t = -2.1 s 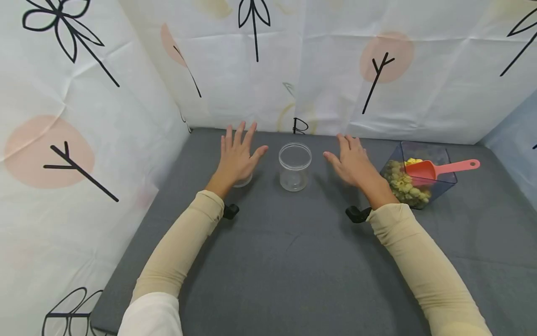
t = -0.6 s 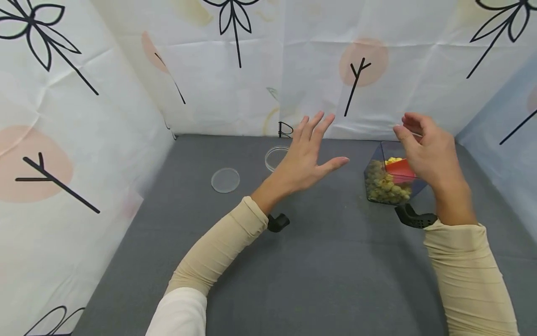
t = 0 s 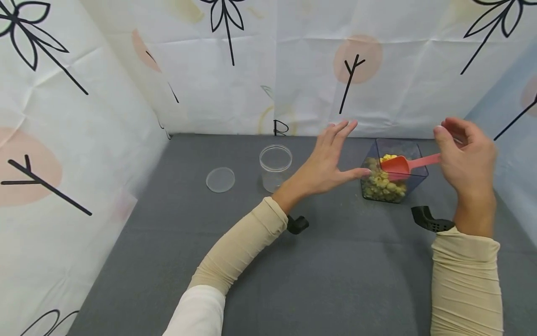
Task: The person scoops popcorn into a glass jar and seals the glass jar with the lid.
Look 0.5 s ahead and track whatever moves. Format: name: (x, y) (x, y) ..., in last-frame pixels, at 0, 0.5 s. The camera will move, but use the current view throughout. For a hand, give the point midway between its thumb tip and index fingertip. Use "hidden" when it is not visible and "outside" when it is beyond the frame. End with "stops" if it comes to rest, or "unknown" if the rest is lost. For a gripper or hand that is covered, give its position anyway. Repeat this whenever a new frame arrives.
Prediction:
left hand: (364, 146) (375, 151)
right hand: (445, 122) (454, 132)

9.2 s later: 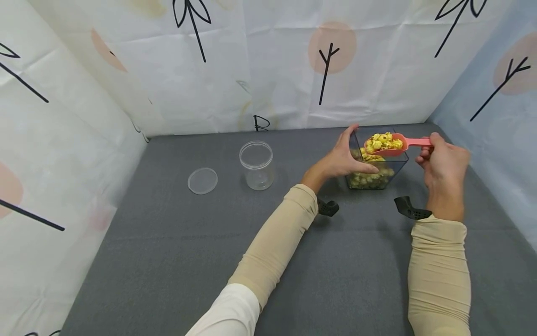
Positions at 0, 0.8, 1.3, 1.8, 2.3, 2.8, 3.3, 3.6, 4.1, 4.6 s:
pink plastic scoop: (402, 143) (405, 138) (399, 134) (389, 131) (377, 129) (360, 128) (340, 128) (328, 128) (312, 129) (293, 134)
left hand: (369, 144) (361, 139) (343, 129) (321, 126) (289, 124) (264, 130) (255, 136) (257, 140) (261, 145) (260, 147)
right hand: (429, 134) (432, 130) (427, 124) (418, 119) (402, 117) (384, 115) (362, 114) (350, 115) (332, 114) (311, 119)

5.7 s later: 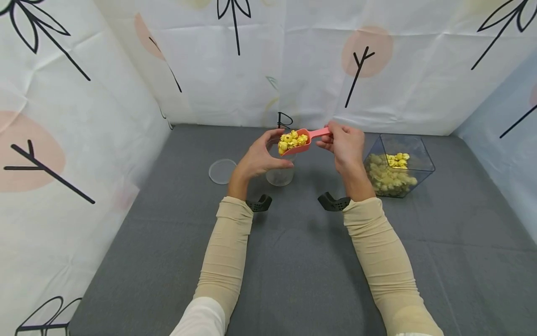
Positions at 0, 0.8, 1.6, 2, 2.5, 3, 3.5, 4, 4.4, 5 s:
pink plastic scoop: (306, 137) (306, 137) (302, 136) (300, 136) (299, 136) (305, 133) (325, 128) (350, 122) (374, 122) (408, 120)
left hand: (288, 146) (288, 147) (287, 146) (287, 147) (288, 146) (288, 147) (289, 146) (295, 137) (323, 133) (365, 138)
right hand: (326, 124) (326, 122) (324, 118) (322, 118) (321, 118) (328, 116) (353, 111) (383, 107) (410, 106) (450, 106)

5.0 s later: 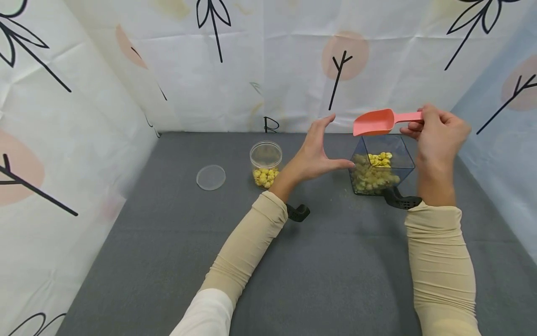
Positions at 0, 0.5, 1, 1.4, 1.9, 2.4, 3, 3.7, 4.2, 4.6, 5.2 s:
pink plastic scoop: (384, 120) (403, 127) (404, 137) (402, 143) (402, 146) (398, 145) (393, 153) (388, 156) (386, 160) (385, 161) (391, 159)
left hand: (345, 139) (367, 144) (370, 148) (376, 152) stops
right hand: (422, 106) (442, 113) (441, 126) (436, 127) (435, 127) (418, 129) (408, 134) (411, 138) (408, 142) (409, 142) (413, 140)

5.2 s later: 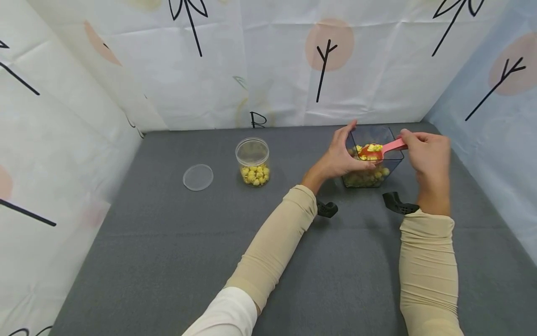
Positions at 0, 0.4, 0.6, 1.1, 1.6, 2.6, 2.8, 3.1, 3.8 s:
pink plastic scoop: (379, 151) (380, 150) (379, 150) (386, 148) (395, 143) (398, 135) (395, 135) (391, 134) (377, 128)
left hand: (366, 142) (367, 141) (367, 142) (366, 142) (366, 142) (365, 140) (360, 136) (351, 132) (325, 121)
right hand: (401, 131) (404, 131) (404, 131) (410, 132) (422, 130) (429, 124) (426, 123) (421, 123) (406, 117)

